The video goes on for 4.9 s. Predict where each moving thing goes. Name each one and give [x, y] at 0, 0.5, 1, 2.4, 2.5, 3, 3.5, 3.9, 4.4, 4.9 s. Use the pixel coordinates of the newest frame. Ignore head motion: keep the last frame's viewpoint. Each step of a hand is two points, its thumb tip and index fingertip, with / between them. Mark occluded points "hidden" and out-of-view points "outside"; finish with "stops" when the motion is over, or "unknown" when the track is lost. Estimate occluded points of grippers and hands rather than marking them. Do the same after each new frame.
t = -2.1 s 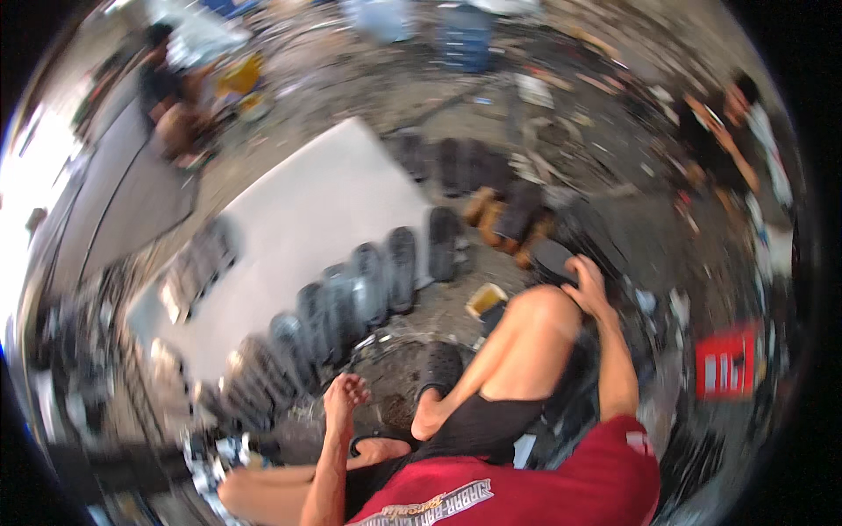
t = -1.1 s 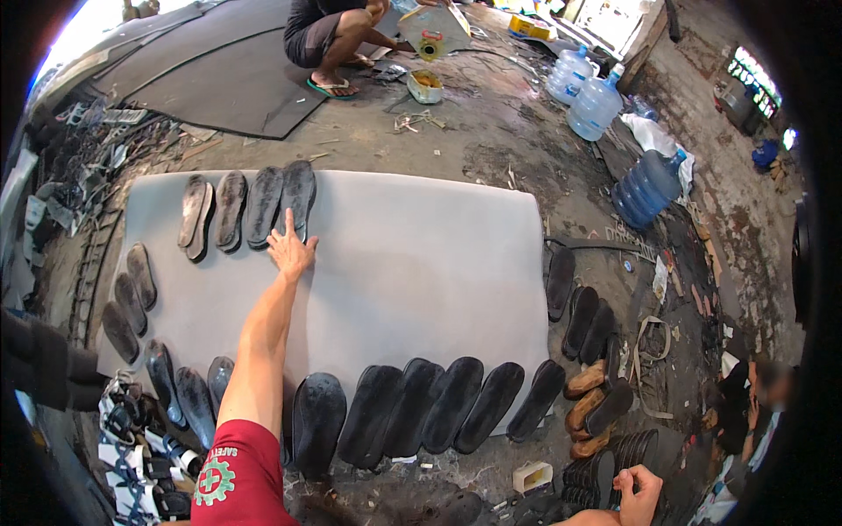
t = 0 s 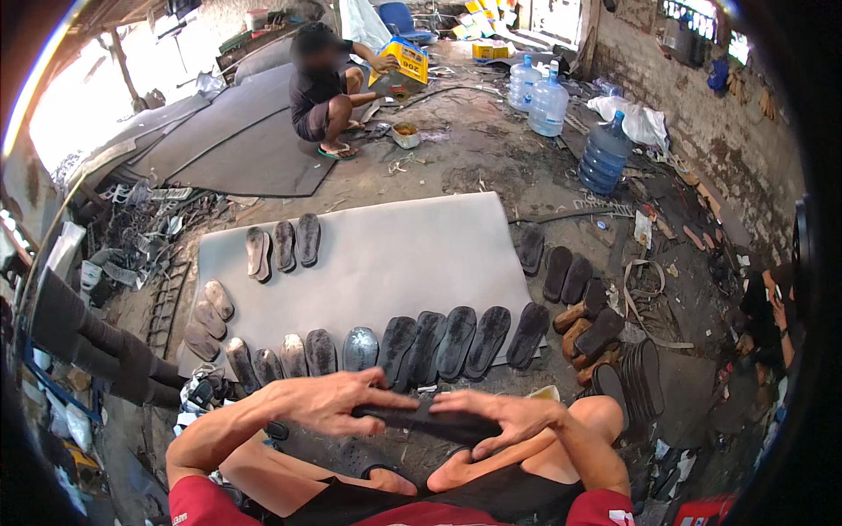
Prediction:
thick black sandal sole: [414, 421] [392, 495] [276, 403] [320, 448] [320, 448] [322, 449] [338, 443] [344, 439] [433, 418] [442, 442]
thin black treaded outsole: [445, 419] [425, 480] [497, 398] [359, 437] [358, 436] [358, 438] [350, 434] [357, 435] [439, 422] [448, 447]
left hand: [384, 433]/[417, 404] [343, 483]/[374, 448] [223, 372]/[237, 345] [309, 417]/[339, 349] [310, 416]/[340, 348] [313, 415]/[343, 347] [338, 384]/[360, 360] [353, 392]/[360, 358] [326, 412]/[398, 401] [424, 432]/[480, 457]
right hand: [471, 457]/[435, 405] [450, 479]/[427, 466] [520, 369]/[480, 378] [383, 470]/[386, 426] [383, 469]/[387, 425] [381, 468]/[386, 421] [385, 462]/[384, 413] [385, 463]/[392, 406] [519, 373]/[518, 363] [494, 389]/[495, 382]

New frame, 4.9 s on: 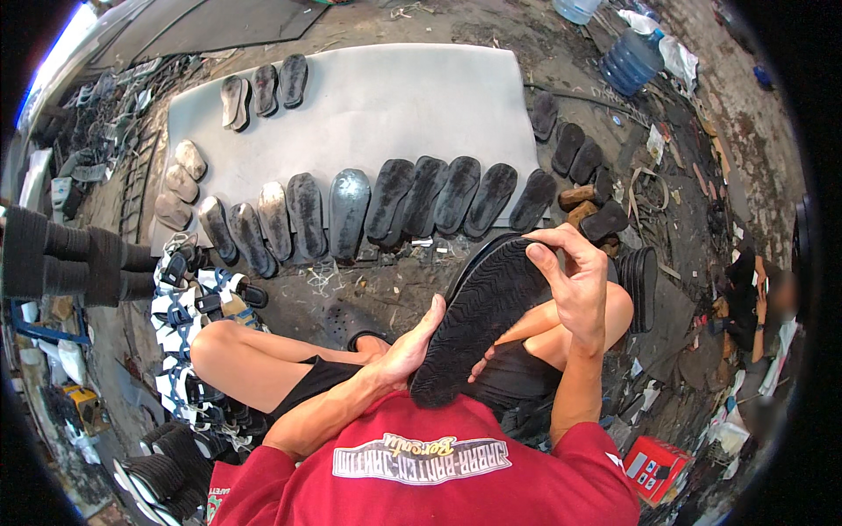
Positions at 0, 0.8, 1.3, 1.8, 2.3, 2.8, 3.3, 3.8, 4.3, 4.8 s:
thick black sandal sole: [471, 309] [446, 331] [439, 336] [438, 342] [445, 341] [422, 276] [422, 280] [419, 273] [425, 243] [398, 198]
thin black treaded outsole: [478, 317] [450, 337] [443, 343] [443, 348] [455, 344] [425, 291] [422, 290] [419, 280] [425, 244] [398, 198]
left hand: [434, 294]/[494, 331] [424, 285]/[476, 297] [402, 290]/[478, 292] [401, 299]/[478, 298] [415, 294]/[455, 295] [396, 243]/[406, 267] [391, 231]/[400, 269] [353, 231]/[374, 265] [371, 256]/[389, 279] [354, 236]/[386, 259]
right hand: [529, 248]/[528, 239] [469, 304]/[491, 275] [474, 303]/[490, 281] [478, 310]/[489, 291] [515, 276]/[483, 281] [453, 255]/[448, 272] [453, 240]/[435, 263] [460, 234]/[441, 246] [456, 235]/[444, 260] [436, 234]/[425, 254]

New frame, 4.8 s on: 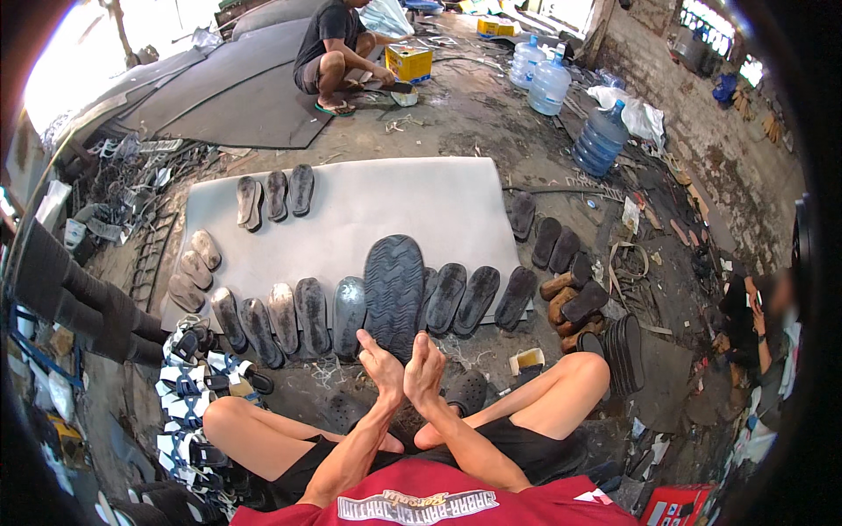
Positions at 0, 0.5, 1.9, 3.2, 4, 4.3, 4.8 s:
thick black sandal sole: [393, 302] [391, 327] [460, 349] [588, 345] stops
thin black treaded outsole: [393, 302] [397, 326] hidden hidden hidden hidden hidden
thick black sandal sole: [301, 192] [301, 192] [301, 192] [301, 192] [323, 209] [401, 226] [384, 418]
thin black treaded outsole: [301, 187] [301, 187] [301, 187] [301, 187] [323, 205] [403, 210] [412, 396]
left hand: [357, 334]/[385, 355] [357, 288]/[383, 301] [347, 260]/[389, 288] [315, 226]/[298, 213] [300, 217]/[305, 223] [332, 214]/[346, 224] [356, 361]/[383, 354]
right hand: [426, 331]/[418, 350] [399, 368]/[416, 351] [463, 384]/[471, 345] [579, 307]/[581, 312] [552, 307]/[555, 308] [499, 279]/[507, 247] [443, 397]/[429, 381]

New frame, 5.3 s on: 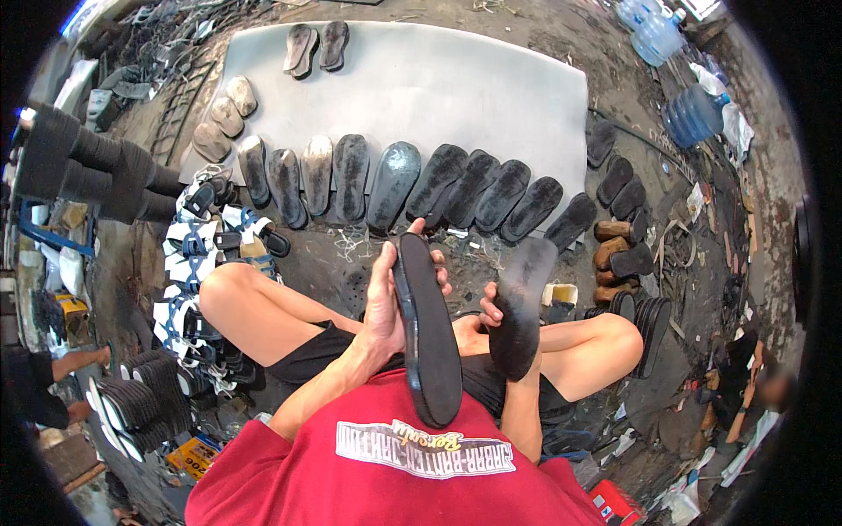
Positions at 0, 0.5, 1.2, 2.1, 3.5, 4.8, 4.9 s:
thick black sandal sole: [429, 331] [395, 322] [388, 299] [382, 295] [474, 300] [513, 327] [515, 326]
thin black treaded outsole: [521, 308] [489, 297] [421, 282] [428, 282] [471, 309] [511, 338] [513, 337]
left hand: [388, 241]/[421, 223] [384, 245]/[390, 226] [335, 219]/[390, 164] [359, 225]/[410, 172] [406, 252]/[472, 276] [450, 336]/[503, 362] [454, 321]/[512, 350]
right hand: [525, 295]/[499, 283] [508, 277]/[478, 275] [411, 338]/[434, 285] [417, 326]/[437, 273] [537, 282]/[536, 269] [557, 305]/[572, 283] [554, 308]/[573, 284]

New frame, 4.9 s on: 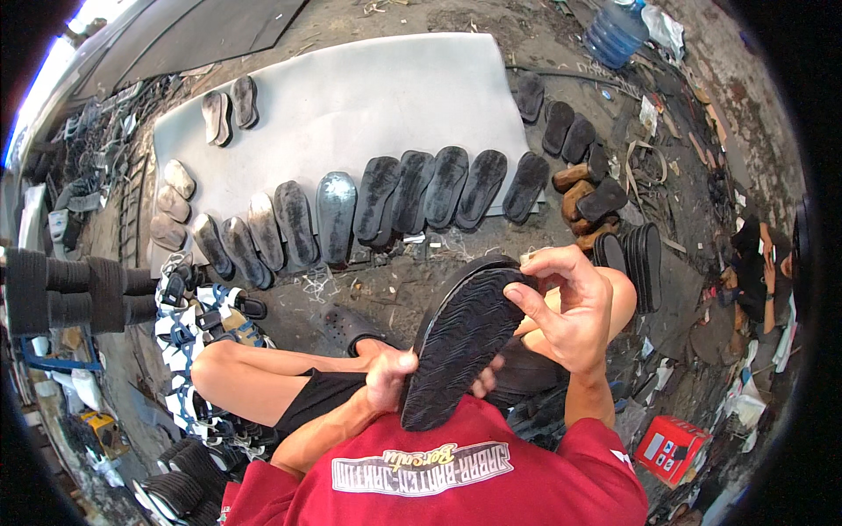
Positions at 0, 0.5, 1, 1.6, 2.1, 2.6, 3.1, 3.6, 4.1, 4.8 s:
thick black sandal sole: [455, 333] [445, 348] [436, 330] [418, 275] [414, 292] [385, 269] [383, 242] [393, 203] [462, 186] [614, 255]
thin black treaded outsole: [462, 342] [448, 358] [439, 338] [419, 290] [415, 303] [385, 274] [383, 242] [393, 203] [465, 188] hidden
left hand: [404, 341]/[487, 344] [389, 317]/[488, 308] [389, 299]/[456, 274] [386, 226]/[400, 261] [376, 240]/[386, 273] [318, 236]/[360, 239] [329, 240]/[361, 253] [358, 252]/[364, 248] [417, 225]/[447, 231] [374, 263]/[383, 272]
right hand: [505, 294]/[518, 262] [481, 323]/[496, 285] [475, 276]/[467, 267] [433, 229]/[434, 254] [425, 228]/[426, 257] [432, 242]/[422, 252] [424, 252]/[413, 269] [438, 238]/[426, 261] [469, 250]/[489, 198] [614, 281]/[630, 258]

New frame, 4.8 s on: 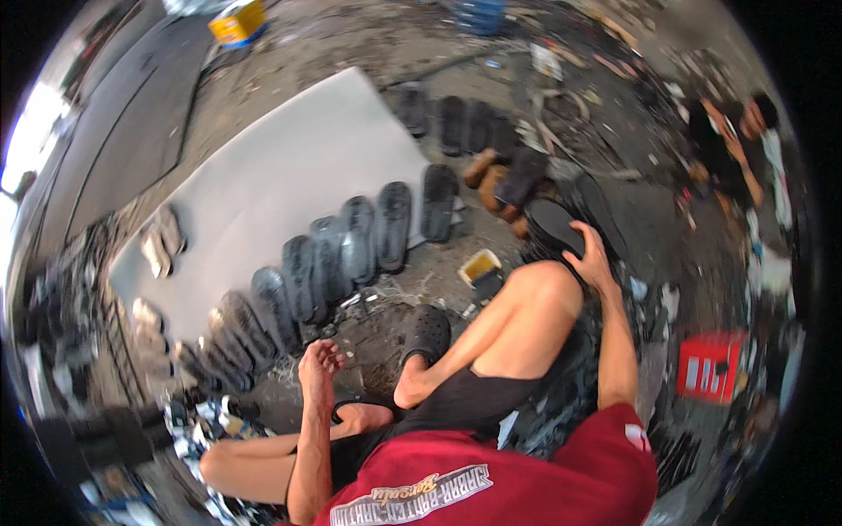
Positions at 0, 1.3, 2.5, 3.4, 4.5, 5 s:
thick black sandal sole: [556, 227] hidden hidden hidden [475, 308] [475, 308]
stacked pair of black sole pieces: [170, 230] [173, 225] [248, 230] stops
thick black sandal sole: [159, 252] [159, 252] [171, 255] [242, 480] [207, 473] [199, 490]
thin black treaded outsole: [151, 251] [151, 251] [165, 258] [258, 441] [254, 435] [237, 457]
left hand: [317, 341]/[328, 344] [201, 231]/[185, 233] [187, 269]/[175, 272] [251, 474]/[251, 426] [186, 445]/[180, 379] [199, 456]/[190, 373]
right hand: [567, 253]/[574, 223] [512, 216]/[516, 223] [502, 220]/[505, 227] [314, 415]/[306, 391] [319, 428]/[297, 387] [304, 458]/[268, 426]

